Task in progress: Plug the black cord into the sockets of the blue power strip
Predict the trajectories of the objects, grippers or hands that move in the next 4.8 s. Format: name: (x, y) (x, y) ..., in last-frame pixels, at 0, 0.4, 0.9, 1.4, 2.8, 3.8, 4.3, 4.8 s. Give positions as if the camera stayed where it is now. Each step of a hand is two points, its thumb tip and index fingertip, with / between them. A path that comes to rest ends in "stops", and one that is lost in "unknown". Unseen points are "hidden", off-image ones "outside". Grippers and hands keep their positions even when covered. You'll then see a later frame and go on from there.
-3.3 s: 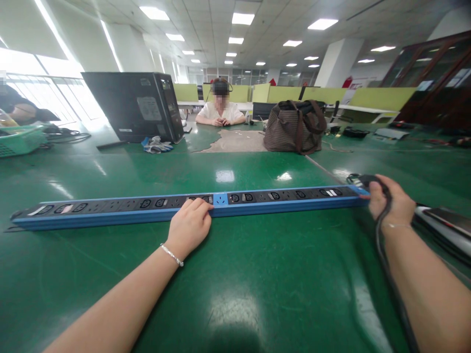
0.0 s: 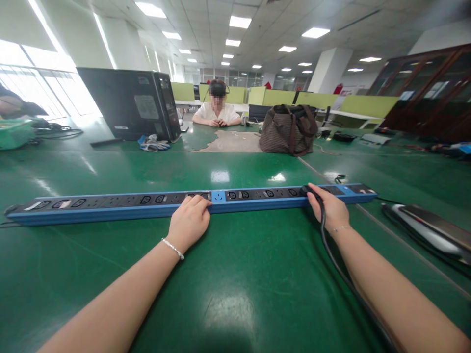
black power cord with plug: (307, 189) (307, 189) (306, 189) (306, 188) (316, 184) (259, 191) stops
right hand: (309, 195)/(308, 185) (309, 195)/(309, 185) (309, 193)/(309, 185) (309, 194)/(309, 185) (319, 189)/(323, 180) (262, 197)/(262, 187) (261, 192)/(262, 185) (260, 193)/(262, 186)

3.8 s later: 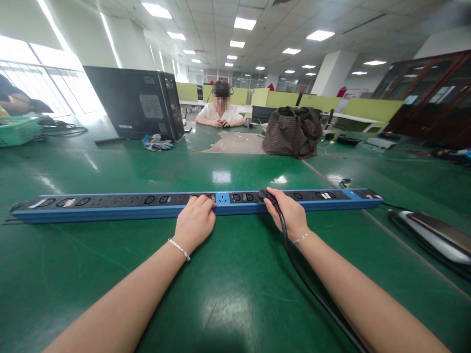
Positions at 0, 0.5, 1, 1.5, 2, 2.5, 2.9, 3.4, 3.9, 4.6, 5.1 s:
black power cord with plug: (264, 194) (266, 191) (265, 192) (263, 194) (264, 194) (264, 194) (264, 194) (263, 194) (263, 192) (279, 186) (254, 194)
right hand: (267, 200)/(267, 190) (266, 195)/(268, 188) (266, 196)/(267, 189) (264, 198)/(264, 191) (265, 201)/(264, 192) (263, 200)/(264, 191) (263, 198)/(264, 188) (263, 197)/(263, 188) (263, 197)/(264, 189) (279, 189)/(282, 181) (257, 194)/(256, 189)

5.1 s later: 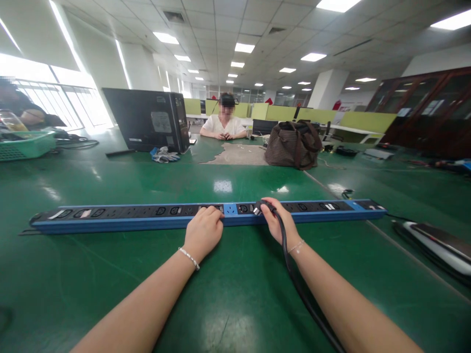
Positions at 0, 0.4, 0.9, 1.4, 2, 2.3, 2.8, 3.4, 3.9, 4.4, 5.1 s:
black power cord with plug: (261, 205) (234, 203) (234, 203) (233, 203) (228, 208) (229, 207) (231, 207) (235, 203) (231, 204) (230, 198) (178, 195)
left hand: (218, 220)/(223, 219) (218, 219)/(223, 219) (219, 218)/(223, 220) (219, 218)/(223, 220) (220, 218)/(222, 222) (218, 219)/(222, 220) (228, 207)/(223, 208) (235, 206)/(232, 203) (235, 204)/(229, 203) (232, 193)/(223, 194) (179, 192)/(173, 196)
right hand: (264, 206)/(263, 200) (234, 204)/(233, 197) (233, 204)/(233, 198) (233, 204)/(232, 198) (227, 217)/(228, 202) (234, 225)/(230, 201) (250, 214)/(251, 207) (250, 213)/(250, 204) (245, 217)/(248, 204) stops

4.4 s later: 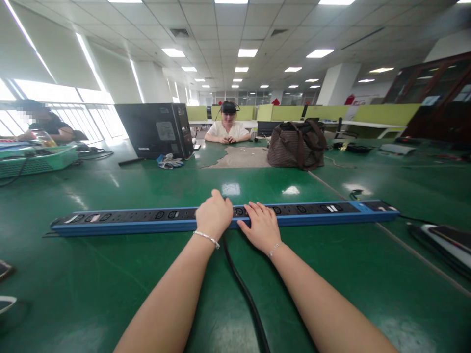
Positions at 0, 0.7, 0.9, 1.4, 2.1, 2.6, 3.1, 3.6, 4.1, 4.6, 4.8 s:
black power cord with plug: (223, 201) (173, 200) (180, 205) (182, 208) (182, 208) (183, 209) (182, 209) (161, 197) (133, 202) (105, 213) (109, 212)
left hand: (224, 196)/(217, 198) (174, 196)/(170, 200) (181, 202)/(175, 206) (185, 206)/(180, 209) (188, 209)/(182, 210) (188, 209)/(182, 210) (187, 207)/(181, 209) (161, 194)/(153, 198) (133, 199)/(127, 202) (101, 210)/(100, 215) (106, 210)/(104, 214)

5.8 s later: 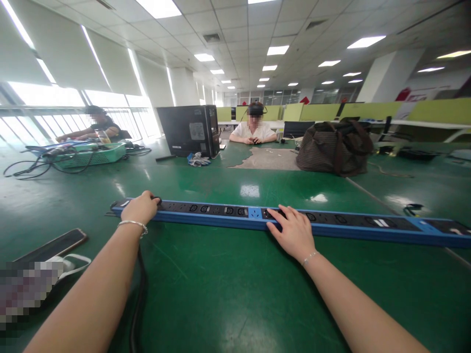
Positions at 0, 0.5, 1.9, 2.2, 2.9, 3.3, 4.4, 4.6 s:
black power cord with plug: (157, 201) (158, 203) (156, 202) (156, 202) (182, 200) (201, 198) (214, 205) (213, 205)

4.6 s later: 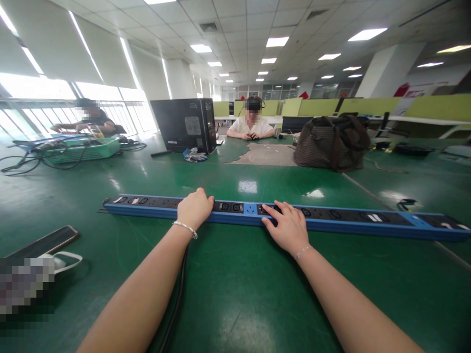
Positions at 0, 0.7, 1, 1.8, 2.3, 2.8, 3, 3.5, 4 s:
black power cord with plug: (208, 201) (211, 201) (211, 202) (211, 203) (210, 203) (204, 181) (223, 194) (248, 203) (248, 203)
left hand: (212, 197)/(205, 200) (215, 201)/(207, 201) (215, 201)/(207, 202) (215, 201)/(207, 203) (215, 201)/(207, 203) (203, 177)/(195, 183) (223, 192)/(217, 196) (247, 201)/(244, 207) (248, 201)/(242, 204)

